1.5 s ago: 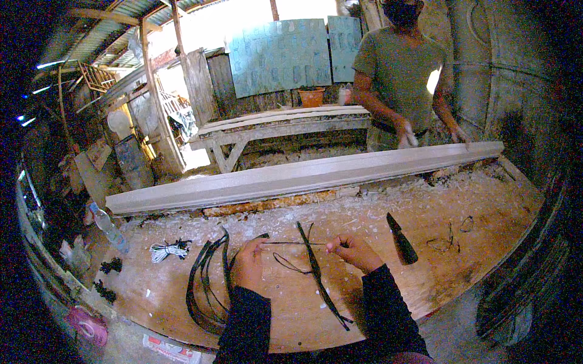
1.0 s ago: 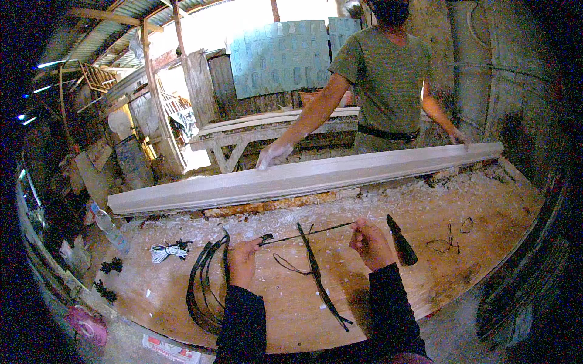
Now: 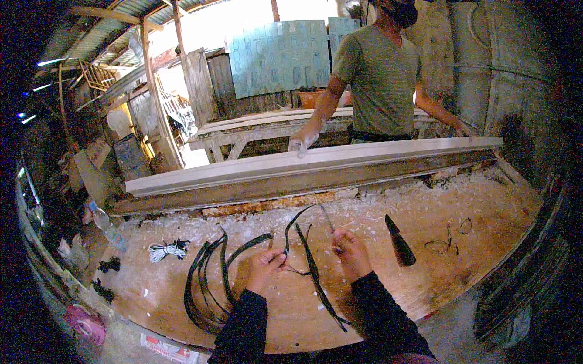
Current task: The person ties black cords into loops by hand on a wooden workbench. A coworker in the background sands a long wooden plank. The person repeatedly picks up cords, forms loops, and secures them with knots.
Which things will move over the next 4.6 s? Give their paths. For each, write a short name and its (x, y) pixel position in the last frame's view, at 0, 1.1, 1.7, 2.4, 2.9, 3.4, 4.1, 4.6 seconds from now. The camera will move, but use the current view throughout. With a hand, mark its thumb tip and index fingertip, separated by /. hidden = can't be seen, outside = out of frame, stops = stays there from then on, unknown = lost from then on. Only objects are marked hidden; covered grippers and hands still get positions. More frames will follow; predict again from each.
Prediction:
black flat cord: (305, 209) (303, 233) (301, 231) (285, 251) (279, 257) (280, 256) (276, 242) (273, 245)
left hand: (283, 256)/(285, 251) (298, 262)/(299, 257) (301, 263)/(301, 253) (276, 250)/(280, 248) (250, 243)/(254, 245) (249, 243)/(252, 249) (254, 246)/(251, 230) (270, 248)/(245, 227)
right hand: (339, 235)/(336, 233) (305, 262)/(305, 261) (305, 261)/(305, 260) (301, 272)/(304, 275) (308, 270)/(307, 271) (310, 266)/(307, 260) (308, 266)/(305, 259) (304, 269)/(303, 264)

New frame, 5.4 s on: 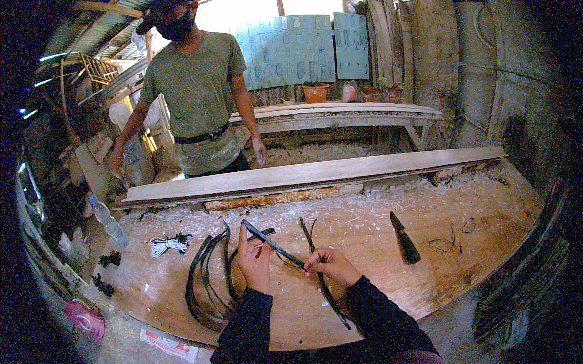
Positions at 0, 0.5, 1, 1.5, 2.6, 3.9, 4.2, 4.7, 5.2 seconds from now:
left hand: (269, 244)/(244, 226) (268, 243)/(243, 227) (248, 238)/(234, 230) (237, 237)/(234, 232) (294, 257)/(297, 256) (298, 253)/(300, 252) (294, 250)/(295, 250) (294, 250)/(295, 253) (297, 253)/(299, 253)
right hand: (308, 268)/(309, 268) (309, 268)/(310, 267) (310, 268)/(305, 262) (309, 268)/(308, 265) (310, 264)/(308, 261) (311, 258)/(312, 256) (310, 258)/(310, 255) (307, 258)/(304, 254) (308, 262)/(310, 258)

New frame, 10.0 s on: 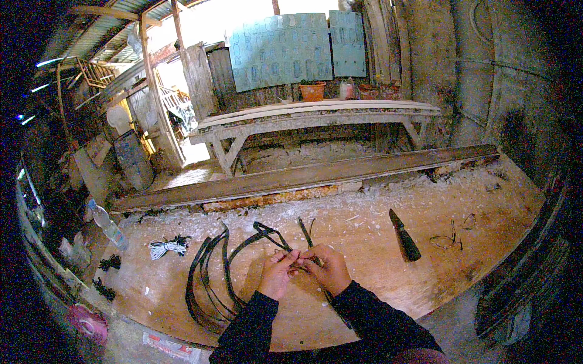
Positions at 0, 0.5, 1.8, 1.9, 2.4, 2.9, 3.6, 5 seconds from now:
black flat cord: (274, 237) (269, 237) (281, 230) (277, 234) (282, 229) (305, 239) (319, 244) (313, 270)
left hand: (294, 252)/(296, 255) (297, 254)/(299, 256) (300, 256)/(293, 255) (302, 259)/(295, 256) (297, 259)/(292, 257) (292, 255)/(289, 255) (294, 257)/(295, 251) (301, 263)/(287, 247)

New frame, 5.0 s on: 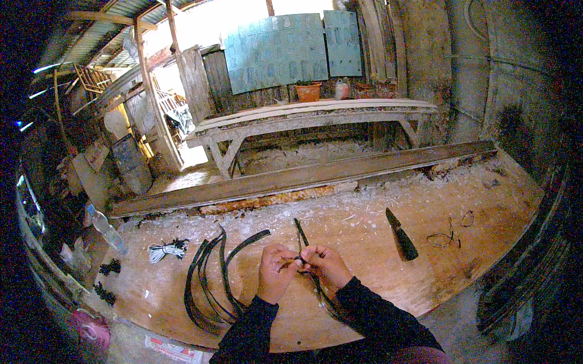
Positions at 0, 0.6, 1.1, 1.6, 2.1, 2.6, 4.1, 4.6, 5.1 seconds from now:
black flat cord: (310, 270) (305, 252) (309, 248) (302, 264) stops
left hand: (297, 264)/(283, 248) (295, 259)/(280, 246) (294, 260)/(289, 253) (296, 258)/(282, 246) (294, 256)/(293, 255) (297, 261)/(295, 254) (299, 262)/(298, 257) (298, 262)/(298, 257) (294, 261)/(293, 259)

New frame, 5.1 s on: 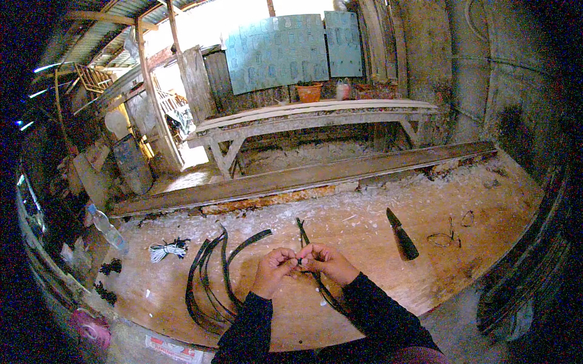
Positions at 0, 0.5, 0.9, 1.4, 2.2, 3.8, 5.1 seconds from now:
black flat cord: (301, 262) (297, 265) (290, 260) (292, 259) (283, 283) (288, 272) (297, 260)
left hand: (295, 261)/(295, 258) (286, 255)/(287, 254) (270, 246)/(269, 243) (293, 256)/(294, 252) (302, 264)/(303, 260) (298, 263)/(300, 263) (283, 256)/(282, 256)
right hand: (303, 262)/(299, 258) (302, 265)/(306, 258) (303, 263)/(310, 258) (301, 261)/(305, 256) (304, 262)/(295, 254) (313, 250)/(312, 250) (318, 251)/(308, 250)

